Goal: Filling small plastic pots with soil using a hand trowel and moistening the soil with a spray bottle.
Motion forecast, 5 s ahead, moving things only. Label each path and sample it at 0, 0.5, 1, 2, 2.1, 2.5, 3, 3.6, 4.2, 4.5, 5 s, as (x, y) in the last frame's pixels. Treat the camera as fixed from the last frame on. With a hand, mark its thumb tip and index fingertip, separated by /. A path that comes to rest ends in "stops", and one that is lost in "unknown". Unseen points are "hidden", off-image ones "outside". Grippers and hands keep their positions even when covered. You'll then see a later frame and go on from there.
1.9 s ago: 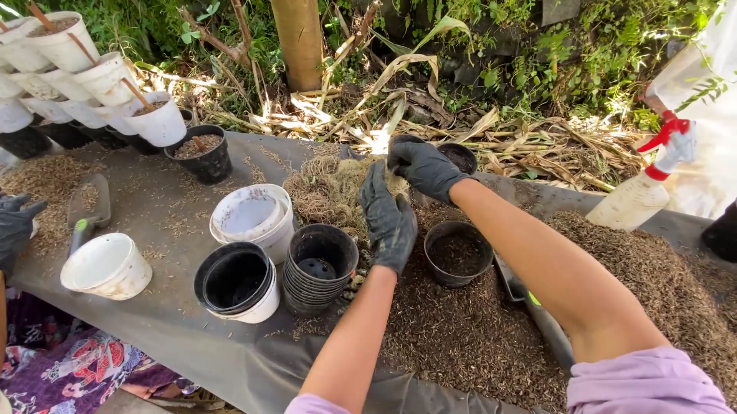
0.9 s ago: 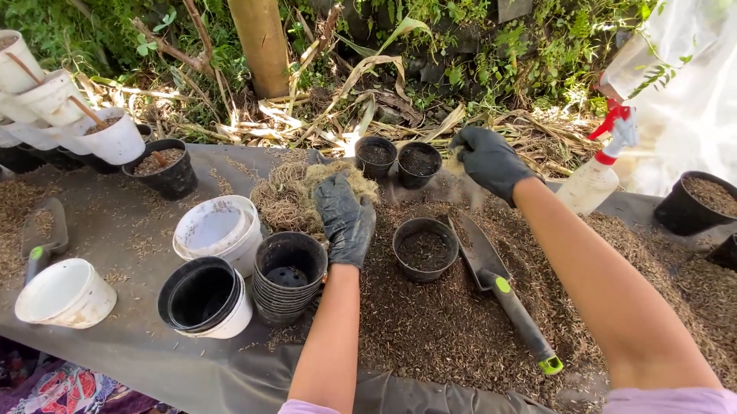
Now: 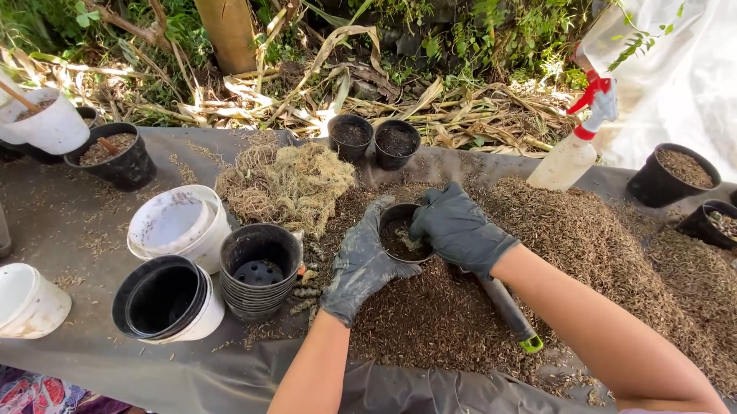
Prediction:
small black plastic pot with soil: (405, 235) (401, 236) (404, 235) (367, 208) (371, 209) (387, 215) (381, 214) (359, 202) (362, 208) (365, 234) (364, 241)
hand trowel with grey and green handle: (485, 276) (485, 276) (485, 276) (503, 245) (512, 234) (511, 228) (502, 221) (481, 211) (535, 254) (601, 309) (530, 294)
small tuft of pale moss: (410, 239) (406, 241) (402, 242) (366, 215) (369, 216) (384, 223) (377, 221) (360, 211) (361, 217) (362, 241) (361, 246)
left hand: (424, 263)/(393, 198) (419, 261)/(400, 204) (426, 263)/(399, 198) (395, 227)/(347, 183) (400, 228)/(355, 185) (412, 246)/(372, 194) (397, 241)/(358, 188) (387, 217)/(346, 179) (388, 230)/(348, 184) (388, 258)/(348, 205) (387, 262)/(343, 215)
right hand: (414, 237)/(415, 243) (401, 230)/(402, 225) (400, 238)/(402, 241) (521, 280)/(540, 250) (529, 267)/(536, 235) (512, 248)/(522, 244) (527, 248)/(521, 221) (495, 227)/(483, 212) (553, 281)/(553, 248) (634, 341)/(645, 314) (542, 314)/(546, 279)

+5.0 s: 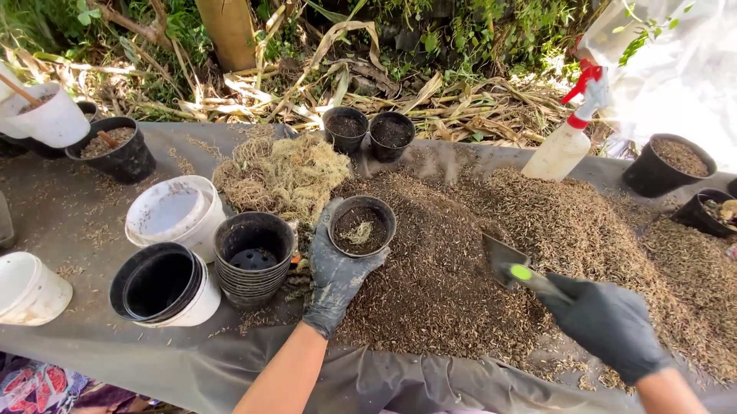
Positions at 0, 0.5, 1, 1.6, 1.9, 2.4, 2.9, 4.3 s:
small black plastic pot with soil: (362, 228) (355, 230) (357, 230) (348, 223) (356, 227) (356, 224) (354, 231) (393, 211)
hand trowel with grey and green handle: (521, 271) (502, 239) (518, 280) (447, 367) (431, 331) (473, 257) (410, 317) (481, 293)
small tuft of pale moss: (359, 232) (353, 233) (360, 237) (351, 231) (356, 234) (355, 229) (354, 230) (390, 218)
left hand: (385, 248)/(341, 202) (383, 249)/(329, 206) (355, 239)/(339, 207) (378, 243)/(328, 201) (365, 246)/(339, 201) (375, 259)/(331, 208) (389, 259)/(339, 209) (420, 233)/(373, 184)
right hand: (537, 297)/(542, 264) (530, 267)/(527, 229) (518, 311)/(536, 295) (478, 384)/(497, 351) (450, 340)/(445, 332) (479, 274)/(471, 249) (437, 346)/(443, 310) (475, 329)/(487, 289)

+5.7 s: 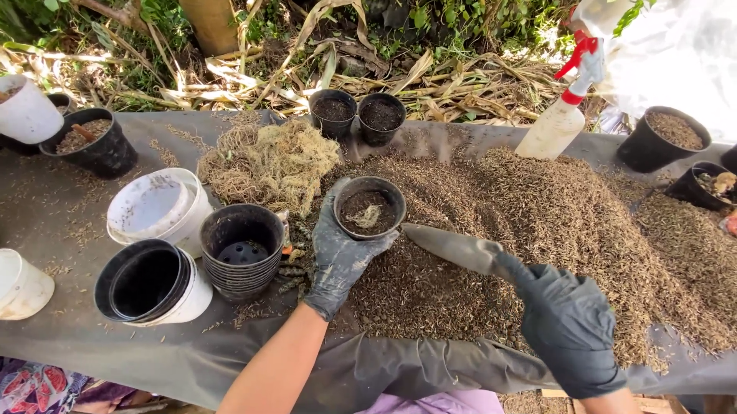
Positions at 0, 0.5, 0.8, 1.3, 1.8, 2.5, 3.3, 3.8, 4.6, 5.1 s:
small black plastic pot with soil: (370, 209) (383, 224) (383, 224) (381, 222) (381, 222) (377, 220) (357, 204) (366, 207) (367, 209) (371, 212)
hand trowel with grey and green handle: (501, 263) (534, 240) (494, 231) (483, 230) (465, 231) (454, 219) (504, 183) (485, 197) (496, 224) (503, 199)
small tuft of pale moss: (367, 216) (377, 227) (378, 226) (373, 230) hidden hidden (364, 210) (370, 214) (373, 215) (376, 217)
left hand: (394, 231)/(348, 181) (409, 246)/(365, 193) (409, 243)/(370, 192) (406, 243)/(367, 192) (403, 249)/(365, 193) (402, 244)/(363, 193) (375, 236)/(334, 185) (379, 233)/(336, 186) (395, 236)/(350, 186) (396, 243)/(349, 186)
right hand: (546, 278)/(505, 243) (550, 266)/(554, 233) (519, 247)/(513, 229) (525, 241)/(502, 219) (484, 226)/(495, 229) (500, 222)/(480, 204) (516, 201)/(512, 183) (495, 217)/(493, 201) (503, 245)/(510, 226) (511, 222)/(517, 201)

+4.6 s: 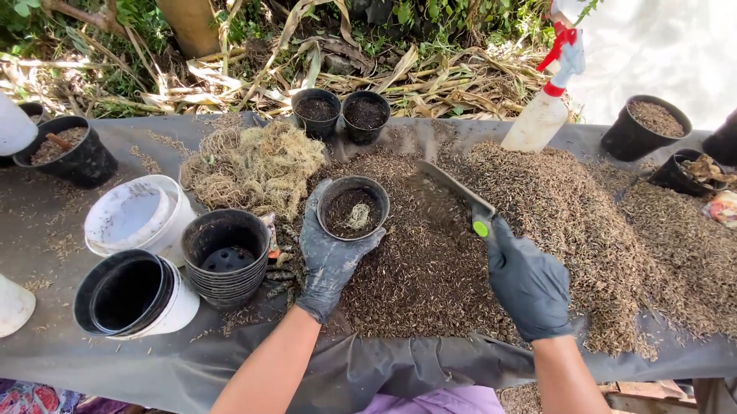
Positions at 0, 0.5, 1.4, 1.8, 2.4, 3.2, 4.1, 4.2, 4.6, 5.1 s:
hand trowel with grey and green handle: (483, 219) (489, 193) (540, 254) (538, 277) (480, 214) (488, 216) (474, 216) (476, 208) (472, 211) (486, 201)
left hand: (381, 235)/(334, 187) (383, 243)/(332, 186) (385, 230)/(335, 184) (389, 230)/(338, 184) (386, 233)/(334, 185) (375, 233)/(322, 184) (379, 233)/(329, 186) (373, 234)/(327, 185) (365, 232)/(313, 180) (371, 236)/(314, 186)
right hand: (490, 239)/(496, 220) (497, 216)/(503, 194) (553, 258)/(548, 299) (549, 309)/(547, 334) (485, 246)/(490, 220) (496, 251)/(502, 224) (484, 250)/(485, 223) (485, 238)/(493, 214) (482, 242)/(489, 215) (491, 229)/(498, 219)

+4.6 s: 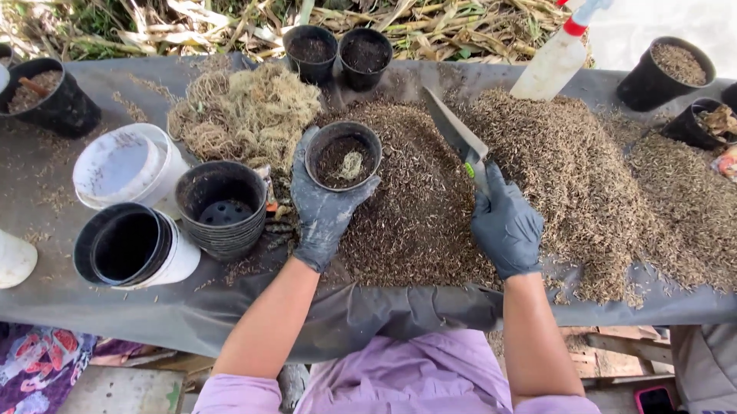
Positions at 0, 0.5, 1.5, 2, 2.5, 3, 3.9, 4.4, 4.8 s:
small black plastic pot with soil: (343, 158) (341, 157) (330, 154) (319, 150) (313, 150) (318, 173) stops
hand trowel with grey and green handle: (474, 162) (490, 151) (471, 156) (473, 169) (465, 204) (524, 229) (464, 195) (479, 252) (442, 245)
small tuft of pale moss: (351, 164) (348, 164) (339, 161) (328, 157) (325, 159) (328, 183) stops
left hand: (362, 184)/(308, 128) (369, 188)/(309, 135) (360, 191)/(315, 133) (353, 174)/(296, 124) (351, 166)/(284, 127) (351, 197)/(296, 148) (353, 199)/(291, 152) (350, 197)/(284, 153) (350, 195)/(280, 154)
right hand: (482, 195)/(492, 167) (493, 182)/(501, 171) (476, 176)/(479, 160) (485, 198)/(485, 165) (499, 223)/(480, 192) (530, 246)/(526, 227) (474, 208)/(462, 192) (490, 265)/(482, 241) (453, 254)/(446, 231)

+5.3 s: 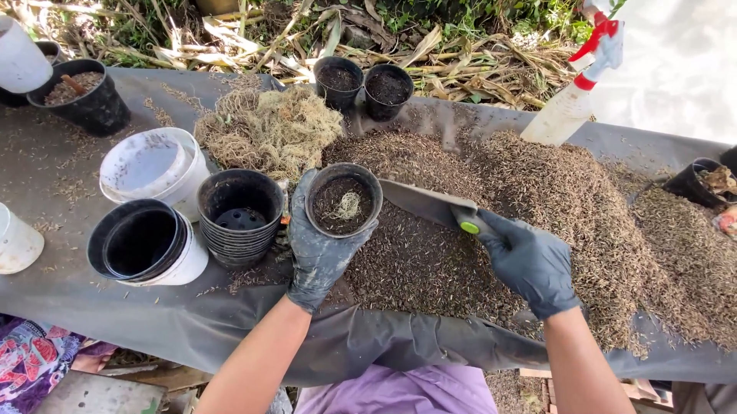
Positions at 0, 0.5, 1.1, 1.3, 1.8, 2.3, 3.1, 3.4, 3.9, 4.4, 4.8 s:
small black plastic pot with soil: (343, 201) (349, 201) (341, 202) (339, 200) (335, 201) (329, 197) (341, 200) stops
hand trowel with grey and green handle: (470, 221) (474, 205) (482, 231) (502, 234) (494, 219) (426, 129) (468, 125) (437, 129) (485, 129) (457, 139) (464, 138)
left hand: (373, 217)/(313, 171) (378, 219)/(321, 172) (371, 220)/(316, 174) (368, 219)/(312, 175) (366, 218)/(307, 176) (344, 240)/(317, 172) (375, 207)/(313, 161) (330, 224)/(277, 187) (331, 230)/(281, 192) (328, 233)/(278, 194) (327, 243)/(278, 206)
right hand: (481, 238)/(479, 218) (494, 227)/(474, 194) (493, 251)/(491, 218) (512, 260)/(510, 231) (526, 233)/(539, 242) (431, 143)/(425, 129) (471, 139)/(466, 121) (439, 134)/(435, 126) (494, 140)/(487, 121) (458, 148)/(455, 140) (461, 151)/(461, 140)

